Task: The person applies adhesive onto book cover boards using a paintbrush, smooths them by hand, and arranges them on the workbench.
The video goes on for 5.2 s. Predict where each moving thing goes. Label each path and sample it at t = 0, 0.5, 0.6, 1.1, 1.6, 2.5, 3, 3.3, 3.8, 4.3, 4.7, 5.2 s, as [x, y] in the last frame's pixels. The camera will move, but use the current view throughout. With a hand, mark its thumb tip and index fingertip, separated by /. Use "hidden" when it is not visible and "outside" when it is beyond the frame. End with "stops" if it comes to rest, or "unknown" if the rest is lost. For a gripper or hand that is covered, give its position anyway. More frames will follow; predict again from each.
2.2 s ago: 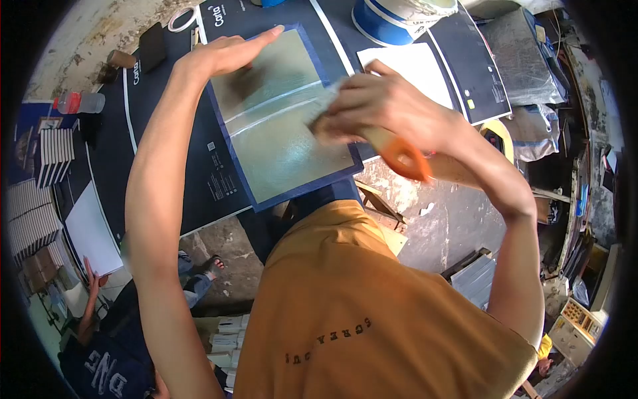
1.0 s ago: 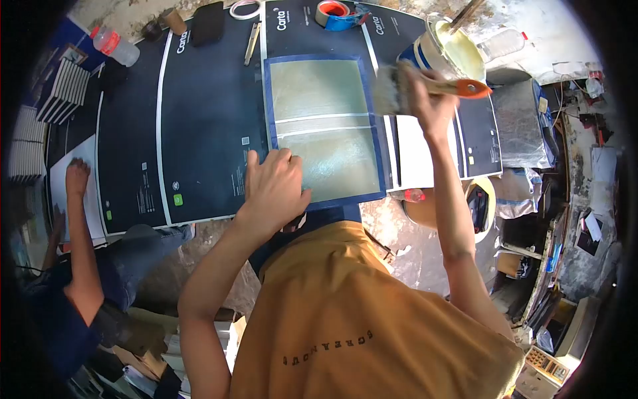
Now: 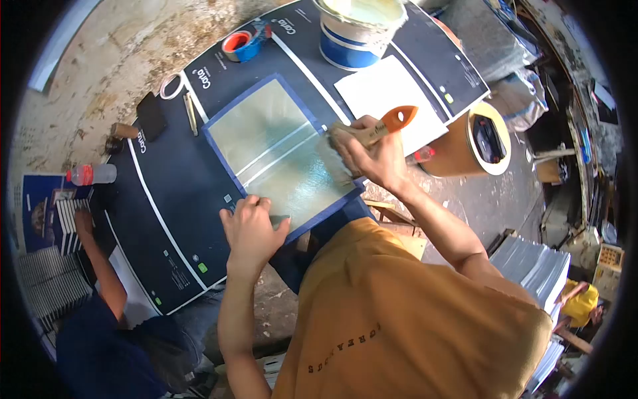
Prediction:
wide paintbrush with orange-tipped handle: [361, 141] [457, 145] [450, 139] [253, 138] [284, 102] [438, 107] [247, 147] [361, 97] [275, 43] [258, 57] [301, 137] [437, 126]
blue-edged book cover board: [281, 154] [281, 154] [281, 154] [281, 154] [281, 154] [272, 157] [265, 165] [266, 164] [267, 164] [270, 174] [265, 178] [214, 218]
left hand: [285, 222]/[269, 208] [231, 175]/[220, 168] [234, 168]/[214, 161] [286, 239]/[264, 223] [290, 240]/[269, 224] [226, 178]/[222, 174] [225, 186]/[225, 186] [223, 188]/[223, 187] [225, 191]/[227, 190] [224, 194]/[227, 194] [223, 197]/[225, 195] [179, 247]/[182, 243]
right hand: [350, 138]/[355, 131] [459, 129]/[458, 131] [455, 125]/[453, 127] [244, 157]/[239, 143] [279, 127]/[273, 114] [449, 92]/[435, 81] [230, 145]/[241, 141] [347, 80]/[351, 85] [255, 49]/[264, 49] [242, 54]/[258, 58] [284, 140]/[280, 135] [443, 112]/[441, 111]

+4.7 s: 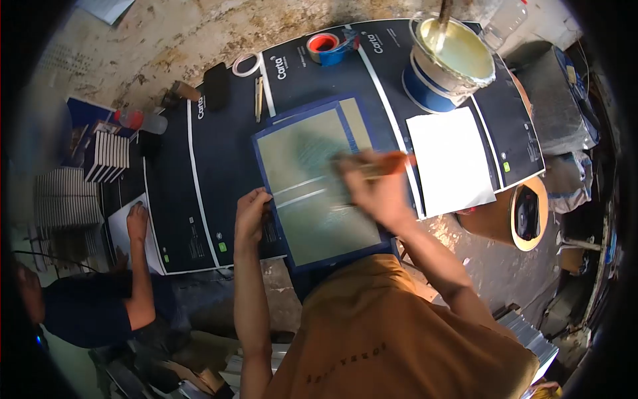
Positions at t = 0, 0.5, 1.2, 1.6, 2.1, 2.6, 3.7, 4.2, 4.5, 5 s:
wide paintbrush with orange-tipped handle: [365, 171] [490, 200] [482, 194] [492, 200] [487, 188] [478, 188] [543, 140] [552, 29] hidden hidden
blue-edged book cover board: [313, 188] [251, 204] [179, 229] [139, 245] stops
left hand: [268, 194]/[271, 193] [208, 221]/[212, 218] [201, 234]/[176, 221] [211, 207]/[189, 195] [276, 215]/[256, 206] [258, 220]/[240, 213] [262, 221]/[246, 213] [259, 229]/[244, 220] [260, 231]/[243, 223] [266, 229]/[248, 226]
right hand: [348, 169]/[346, 162] [500, 189]/[498, 186] [493, 181]/[489, 180] [500, 187]/[497, 182] [499, 174]/[495, 176] [490, 171]/[486, 175] [557, 131]/[558, 122] [572, 50]/[571, 50] [403, 99]/[411, 85] [240, 205]/[243, 186]

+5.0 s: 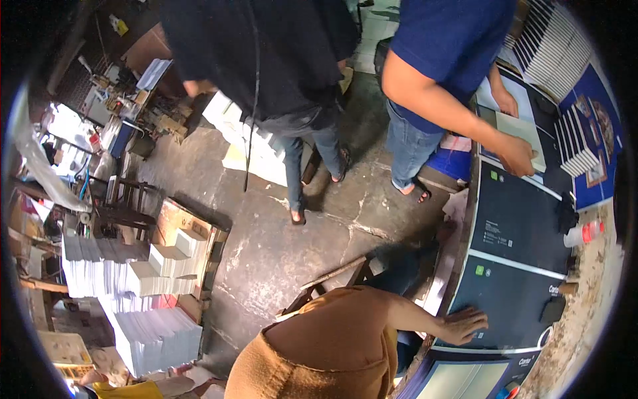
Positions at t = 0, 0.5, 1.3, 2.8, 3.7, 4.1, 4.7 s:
left hand: [470, 336]/[483, 329] [469, 341]/[481, 335] [474, 337]/[483, 330] [478, 329]/[486, 323] [461, 392]/[467, 390] [466, 386]/[466, 387] [477, 371]/[475, 375]
right hand: [501, 360]/[505, 361] [514, 367]/[519, 367] unknown

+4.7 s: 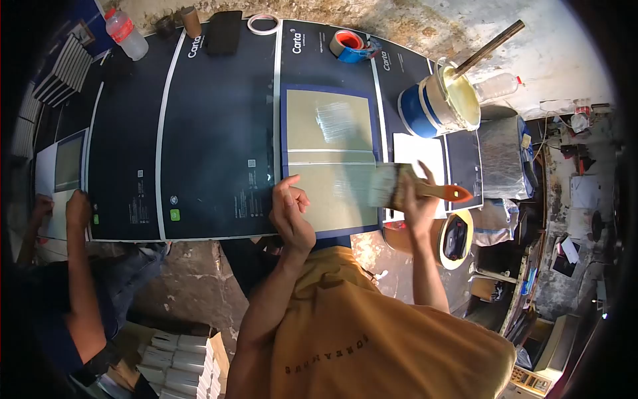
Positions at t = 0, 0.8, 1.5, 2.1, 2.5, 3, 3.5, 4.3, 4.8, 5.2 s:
wide paintbrush with orange-tipped handle: [413, 188] [379, 215] [410, 107] [369, 92] [400, 105] [422, 102] [370, 99] [330, 63] [398, 67] [423, 145]
left hand: [285, 194]/[299, 177] [286, 197]/[297, 176] [290, 192]/[306, 180] [301, 188]/[316, 183] [299, 191]/[315, 185] [301, 188]/[317, 185] [300, 191]/[318, 188] [299, 192]/[317, 190] [298, 194]/[317, 191] [288, 194]/[313, 190]
right hand: [405, 180]/[416, 165] [373, 212]/[392, 177] [399, 102]/[400, 96] [362, 91]/[358, 92] [393, 104]/[386, 98] [415, 101]/[408, 93] [359, 111]/[348, 105] [321, 66]/[318, 62] [391, 61]/[391, 65] [414, 134]/[413, 133]

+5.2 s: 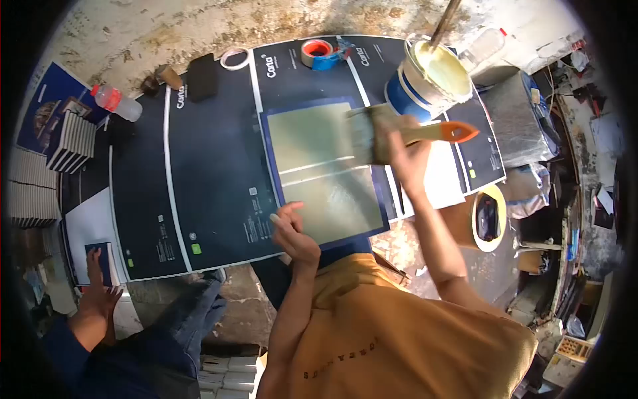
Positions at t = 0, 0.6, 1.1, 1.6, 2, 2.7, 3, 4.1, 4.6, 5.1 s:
wide paintbrush with orange-tipped handle: [401, 135] [383, 199] [407, 213] [476, 216] [450, 148] [265, 102] [271, 100] [381, 128] [407, 150] [283, 225]
left hand: [273, 216]/[303, 207] [277, 216]/[301, 205] [275, 215]/[300, 202] [403, 150]/[386, 123] [287, 195]/[310, 189] [293, 219]/[305, 215] [290, 224]/[305, 217] [281, 231]/[299, 220] [258, 214]/[290, 210] [313, 101]/[291, 123]
right hand: [387, 127]/[387, 126] [376, 193]/[379, 193] [407, 210]/[407, 206] [480, 206]/[479, 202] [451, 138]/[448, 130] [257, 117]/[258, 110] [260, 112]/[263, 104] [370, 146]/[368, 130] [400, 161]/[391, 150] [287, 218]/[277, 212]

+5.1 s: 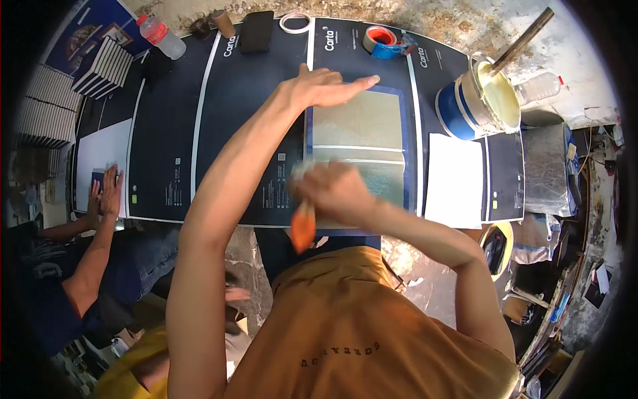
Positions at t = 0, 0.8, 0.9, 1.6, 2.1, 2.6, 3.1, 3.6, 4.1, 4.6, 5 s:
wide paintbrush with orange-tipped handle: [307, 199] [315, 264] [351, 226] [311, 270] [333, 256] [339, 192] [325, 190] [360, 220] [380, 223] [365, 274] [396, 245]
left hand: [372, 84]/[341, 100] [377, 99]/[328, 112] [377, 99]/[329, 110] [378, 93]/[330, 102] [375, 93]/[337, 105] [376, 84]/[341, 99] [366, 85]/[343, 97] [362, 84]/[336, 107] [373, 88]/[337, 110] [373, 91]/[337, 99] [383, 97]/[340, 101]
right hand: [314, 194]/[306, 184] [317, 262]/[313, 254] [332, 220]/[339, 215] [312, 256]/[305, 247] [329, 248]/[333, 239] [334, 192]/[338, 183] [322, 191]/[326, 185] [360, 219]/[360, 213] [376, 222]/[377, 217] [365, 267]/[369, 270] [391, 243]/[390, 241]

